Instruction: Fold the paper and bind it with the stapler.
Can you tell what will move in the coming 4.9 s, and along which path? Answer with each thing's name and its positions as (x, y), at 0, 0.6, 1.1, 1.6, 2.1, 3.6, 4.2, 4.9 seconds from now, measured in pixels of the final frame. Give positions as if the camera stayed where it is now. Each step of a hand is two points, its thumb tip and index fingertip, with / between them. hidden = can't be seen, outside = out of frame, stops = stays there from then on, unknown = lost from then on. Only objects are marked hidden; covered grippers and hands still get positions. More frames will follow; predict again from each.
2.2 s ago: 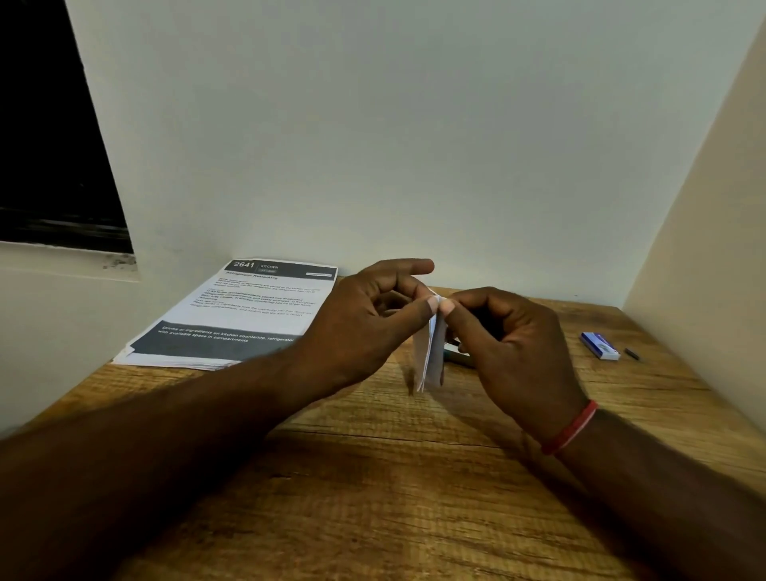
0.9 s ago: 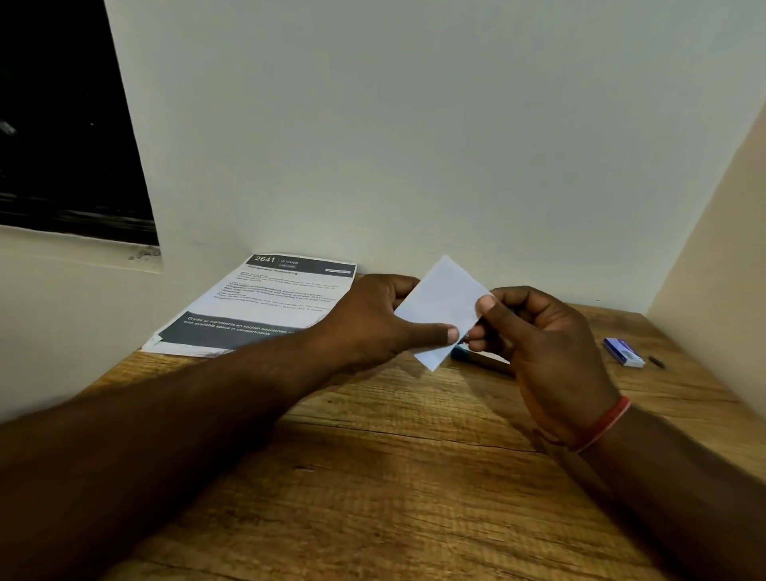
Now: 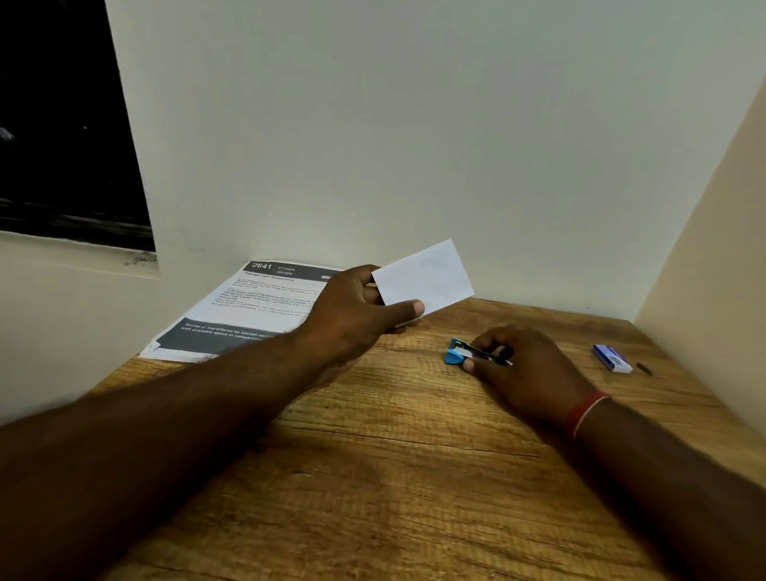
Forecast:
folded white paper: (424, 281) (429, 278) (435, 280) (438, 281) (442, 279) (412, 288) (445, 313) (442, 315)
small blue and metal stapler: (478, 355) (450, 333) (460, 324) (464, 323) (467, 319) (466, 357) (460, 366) (460, 366)
left hand: (418, 309)/(402, 282) (426, 312)/(404, 283) (432, 312)/(408, 280) (431, 310)/(409, 281) (437, 309)/(411, 280) (414, 292)/(391, 269) (462, 359)/(430, 315) (449, 315)/(434, 316)
right hand: (465, 360)/(471, 356) (449, 334)/(444, 330) (463, 326)/(457, 319) (461, 332)/(460, 308) (465, 328)/(465, 310) (454, 365)/(462, 355) (474, 314)/(466, 302) (451, 343)/(456, 297)

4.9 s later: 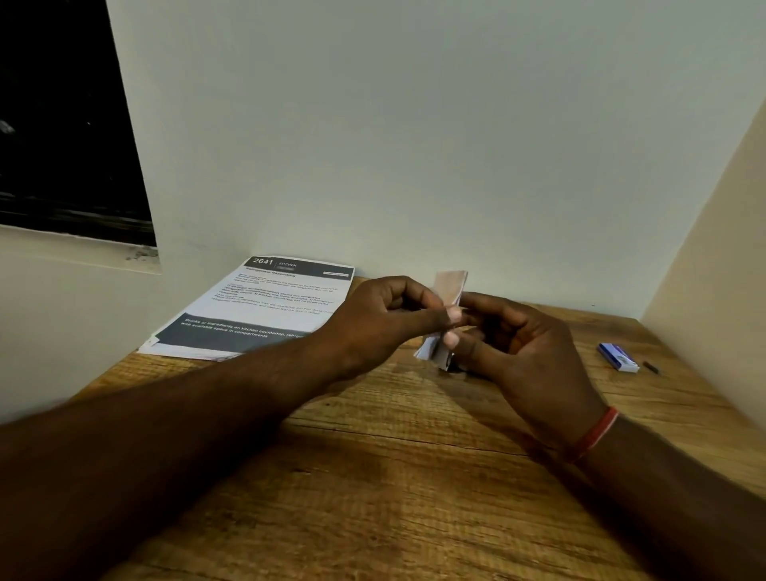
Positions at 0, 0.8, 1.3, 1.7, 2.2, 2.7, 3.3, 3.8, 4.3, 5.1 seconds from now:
folded white paper: (445, 314) (453, 332) (446, 330) (447, 337) (444, 334) (459, 325) (445, 293) (445, 290) (450, 289) (435, 273)
small blue and metal stapler: (464, 366) (464, 366) (464, 366) (464, 366) (464, 366) (464, 366) (464, 366) (464, 366) (464, 366) (455, 335)
left hand: (453, 314)/(438, 315) (447, 305)/(453, 314) (442, 308)/(447, 315) (448, 316)/(451, 320) (448, 304)/(449, 314) (446, 313)/(447, 319) (435, 315)/(419, 286) (446, 319)/(433, 290) (441, 319)/(428, 293) (424, 307)/(413, 278)
right hand: (454, 343)/(460, 296) (464, 322)/(456, 323) (458, 318)/(454, 327) (473, 313)/(459, 338) (466, 310)/(455, 332) (478, 310)/(460, 324) (492, 302)/(469, 303) (478, 313)/(466, 321) (487, 306)/(474, 321) (457, 338)/(451, 335)

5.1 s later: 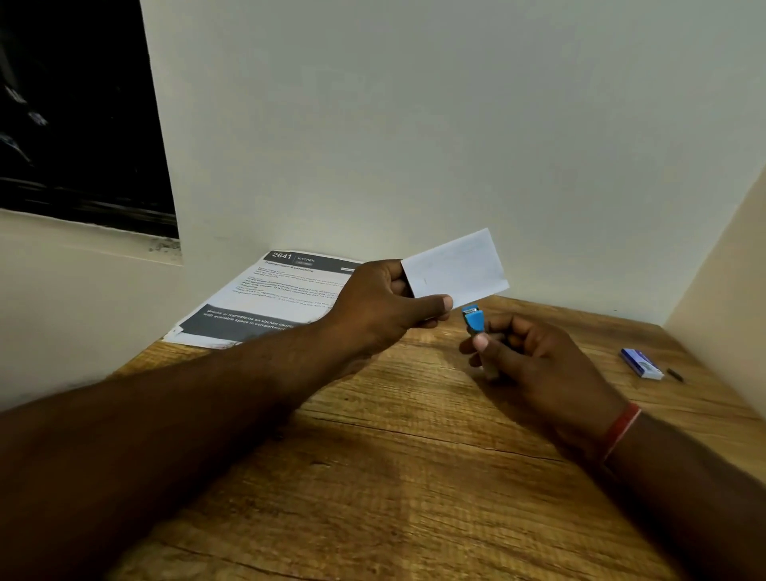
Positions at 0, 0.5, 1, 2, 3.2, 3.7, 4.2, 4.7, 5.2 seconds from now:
folded white paper: (456, 272) (469, 275) (480, 282) (476, 283) (453, 272) (485, 286) (486, 294) stops
small blue and metal stapler: (480, 335) (480, 337) (483, 339) (482, 333) (479, 369) stops
left hand: (445, 306)/(433, 277) (456, 314)/(439, 274) (465, 315)/(444, 278) (459, 312)/(444, 281) (436, 293)/(431, 263) (469, 334)/(458, 291) (462, 314)/(458, 295) (457, 301)/(460, 305) (463, 302)/(460, 317)
right hand: (478, 339)/(472, 335) (479, 332)/(469, 322) (479, 341)/(477, 316) (475, 335)/(474, 318) (464, 377)/(465, 361) (511, 315)/(491, 312) (499, 317)/(483, 309) (503, 311)/(481, 316) (483, 332)/(476, 321)

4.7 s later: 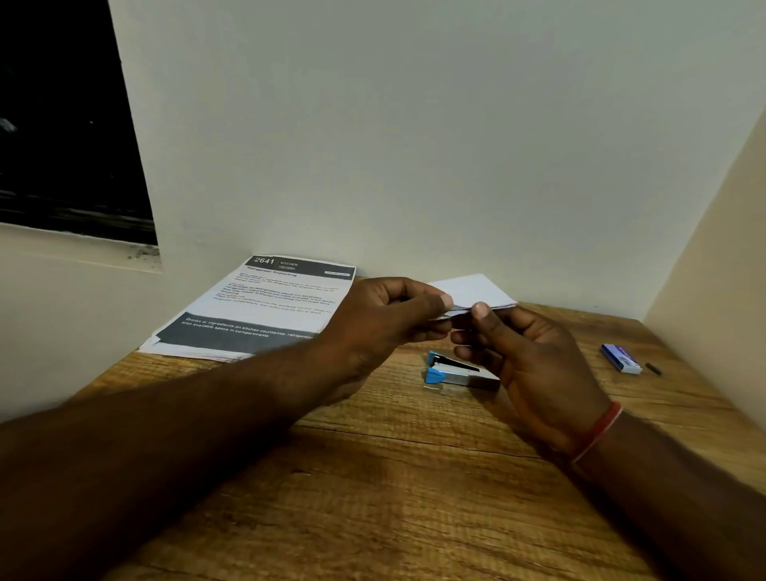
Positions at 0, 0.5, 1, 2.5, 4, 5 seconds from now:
folded white paper: (469, 295) (472, 291) (469, 290) (468, 307) (452, 285) (462, 293)
left hand: (440, 302)/(442, 306) (446, 303)/(444, 317) (445, 302)/(441, 317) (455, 308)/(457, 313) (440, 312)/(435, 294) (433, 316)/(425, 300)
right hand: (485, 311)/(464, 316) (466, 332)/(459, 321) (478, 323)/(465, 333) (468, 322)/(458, 336) (492, 309)/(468, 312) (496, 307)/(481, 314)

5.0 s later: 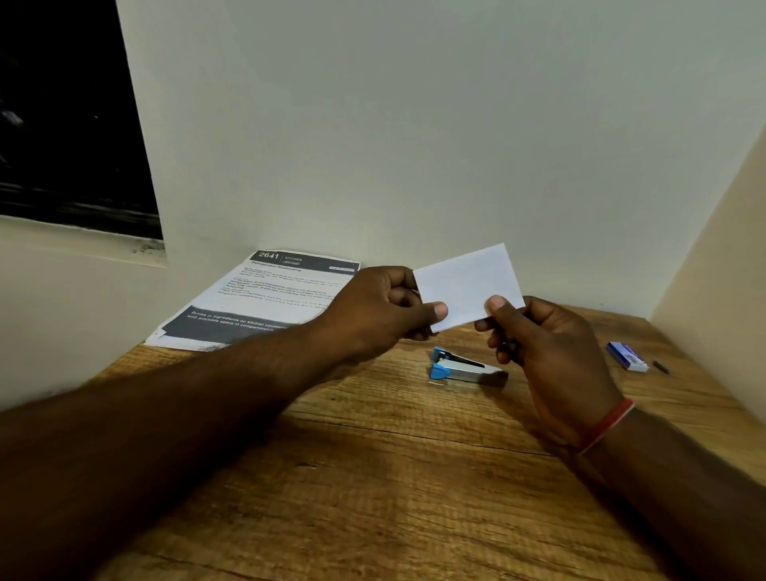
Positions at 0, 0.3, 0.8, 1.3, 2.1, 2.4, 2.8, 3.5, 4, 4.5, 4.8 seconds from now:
folded white paper: (468, 286) (467, 284) (453, 266) (466, 264) (473, 271) (479, 271) (491, 275) (489, 275) (492, 276) (487, 271) (489, 269)
small blue and metal stapler: (467, 369) (467, 369) (460, 352) (471, 333) (469, 333) (466, 332) (470, 329) (468, 331) (469, 331) (469, 327) (471, 324)
left hand: (439, 309)/(430, 293) (436, 309)/(427, 294) (422, 296)/(414, 292) (432, 296)/(426, 290) (442, 303)/(431, 299) (442, 300)/(432, 295) (448, 302)/(437, 296) (445, 299)/(435, 296) (446, 299)/(439, 297) stops
right hand: (502, 300)/(487, 307) (500, 296)/(486, 302) (446, 357)/(448, 352) (473, 321)/(461, 319) (474, 327)/(459, 322) (469, 334)/(457, 321) (474, 334)/(466, 315) (470, 337)/(463, 318) (472, 335)/(465, 316) stops

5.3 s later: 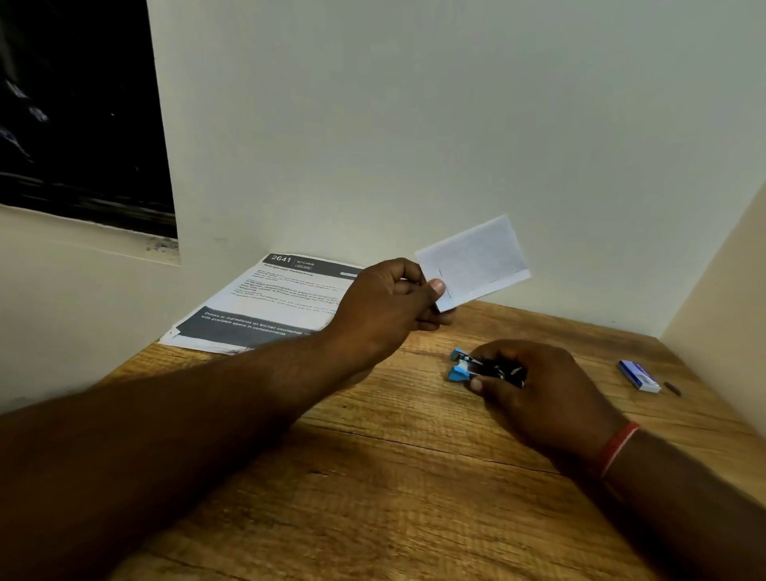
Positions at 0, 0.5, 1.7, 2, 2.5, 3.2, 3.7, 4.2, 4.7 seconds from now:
folded white paper: (473, 264) (483, 293) (496, 335) (486, 339) (479, 340) (480, 314) (483, 311) (480, 313) (483, 322)
left hand: (435, 286)/(427, 295) (449, 317)/(435, 278) (453, 312)/(455, 319) (467, 306)/(470, 327) (476, 314)/(475, 330) (455, 315)/(456, 319) (465, 323)/(464, 326) (457, 325)/(465, 315) (463, 332)/(468, 323)
right hand: (471, 380)/(470, 365) (482, 348)/(528, 264) (508, 322)/(508, 311) (491, 337)/(495, 322) (479, 348)/(478, 315) (501, 319)/(526, 294) (485, 321)/(458, 348) (470, 340)/(464, 360) (484, 327)/(469, 355)

